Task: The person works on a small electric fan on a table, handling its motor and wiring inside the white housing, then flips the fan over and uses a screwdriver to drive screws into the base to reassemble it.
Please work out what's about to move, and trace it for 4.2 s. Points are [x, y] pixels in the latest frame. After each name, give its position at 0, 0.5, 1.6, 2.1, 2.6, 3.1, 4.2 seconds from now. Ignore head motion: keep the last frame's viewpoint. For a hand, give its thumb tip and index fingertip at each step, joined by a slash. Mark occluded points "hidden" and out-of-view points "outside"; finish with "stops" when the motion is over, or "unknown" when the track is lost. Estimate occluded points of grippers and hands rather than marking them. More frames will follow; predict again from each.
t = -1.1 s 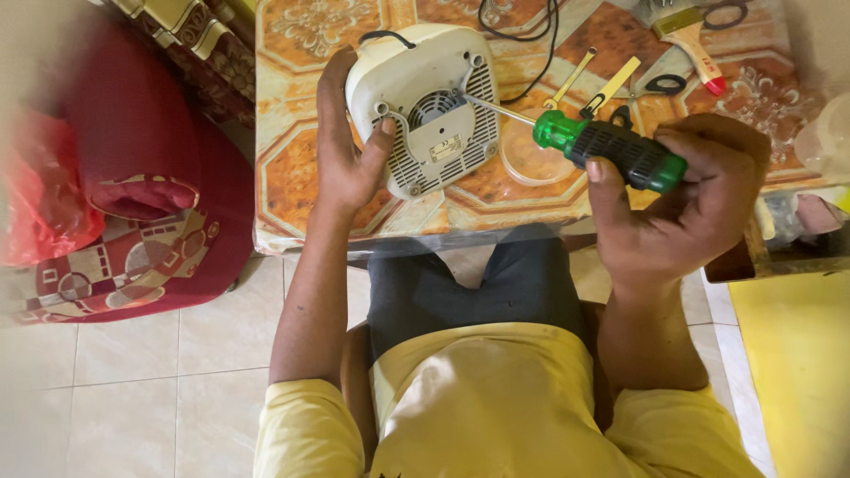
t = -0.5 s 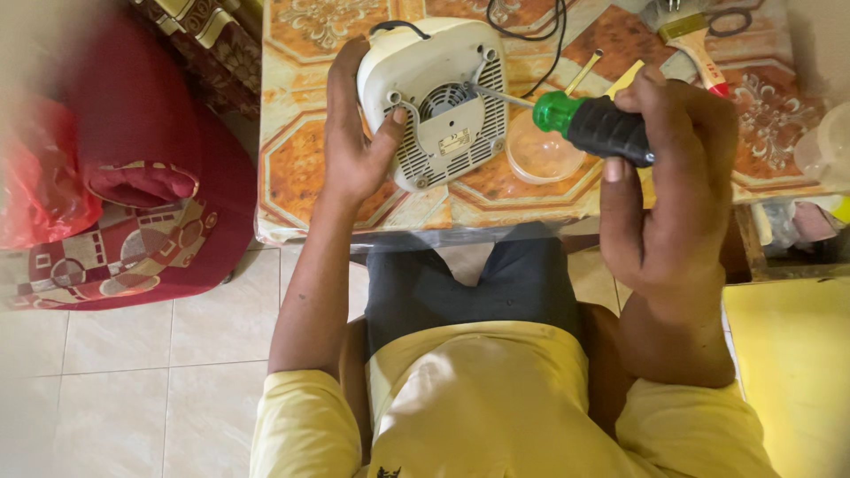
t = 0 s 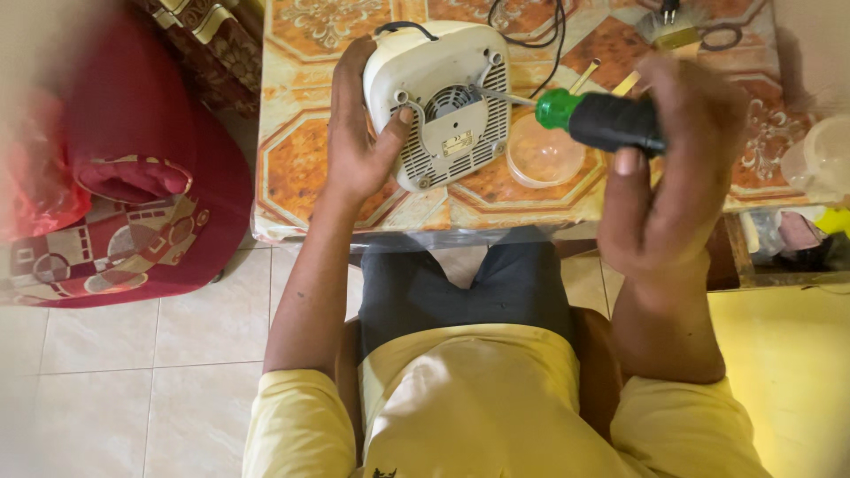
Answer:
green and black screwdriver: [575, 116] [560, 117] [570, 118] [571, 116] [586, 98] [587, 100] [572, 116]
left hand: [407, 113]/[367, 49] [405, 115]/[363, 49] [406, 116]/[363, 46] [429, 100]/[421, 41] [426, 92]/[426, 36] [429, 94]/[426, 38] [428, 89]/[430, 30]
right hand: [616, 148]/[663, 69] [593, 143]/[624, 77] [602, 122]/[630, 81] [604, 140]/[628, 114] [632, 138]/[665, 84] [630, 97]/[664, 61] [612, 150]/[637, 94]

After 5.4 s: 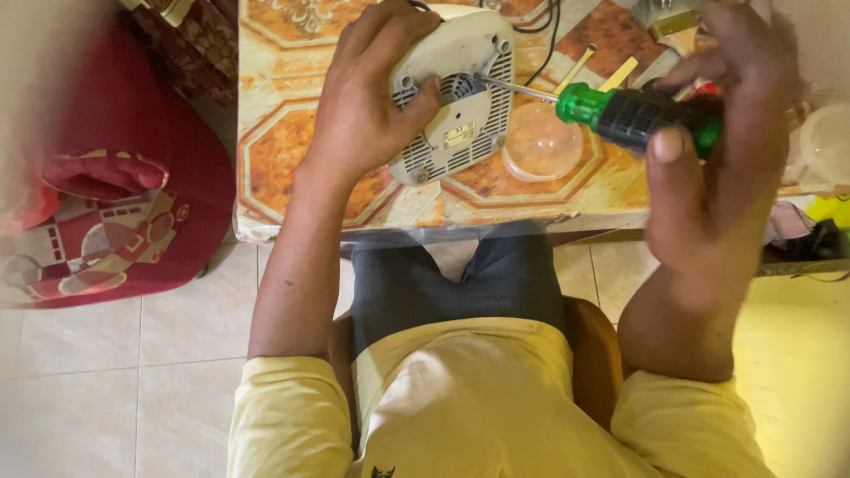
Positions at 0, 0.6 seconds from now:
right hand: [639, 124]/[722, 29] [630, 141]/[676, 69]

